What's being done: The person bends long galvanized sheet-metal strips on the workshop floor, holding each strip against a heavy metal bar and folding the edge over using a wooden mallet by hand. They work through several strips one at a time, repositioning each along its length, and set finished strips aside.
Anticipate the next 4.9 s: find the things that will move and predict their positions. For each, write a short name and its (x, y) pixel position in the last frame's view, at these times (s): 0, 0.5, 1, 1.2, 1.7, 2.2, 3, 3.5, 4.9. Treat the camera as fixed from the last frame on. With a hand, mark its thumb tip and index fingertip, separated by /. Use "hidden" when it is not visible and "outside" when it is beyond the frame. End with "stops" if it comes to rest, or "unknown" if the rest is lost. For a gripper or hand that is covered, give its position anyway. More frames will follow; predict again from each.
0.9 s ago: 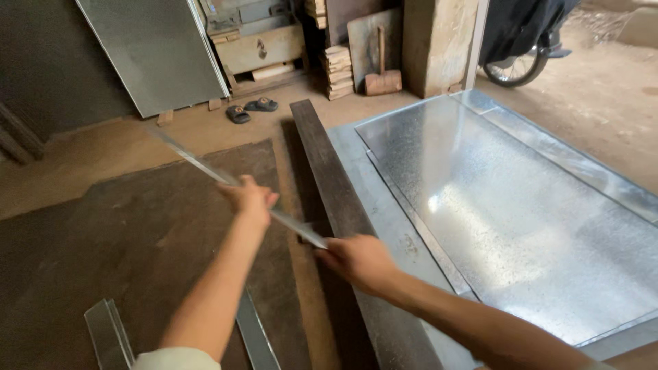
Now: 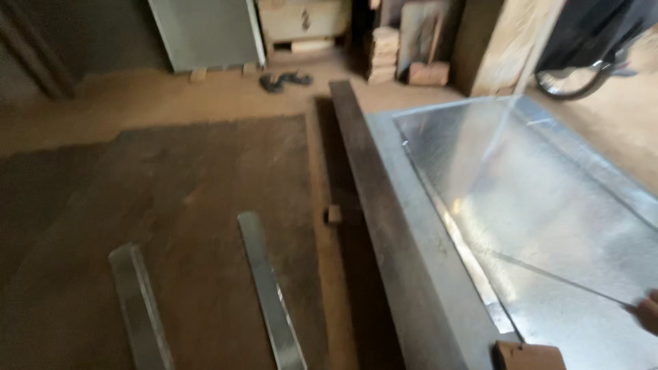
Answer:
long thin metal rod: (571, 283) (403, 235) (417, 253) (418, 257) (426, 270) (416, 285) (405, 293) (395, 284) (398, 299)
galvanized strip with folded edges: (270, 293) (270, 293) (270, 293) (266, 287) (374, 261) (398, 277) (386, 266) (378, 267) (383, 287)
narrow galvanized metal strip: (136, 319) (112, 335) (144, 348) stops
wooden mallet: (531, 358) (531, 358) (531, 358) (531, 358) (531, 358) (531, 358) outside (466, 317) (468, 364)
right hand: (579, 301)/(571, 297) (465, 319)/(460, 310) outside/(485, 352) outside/(474, 367) outside outside outside outside outside

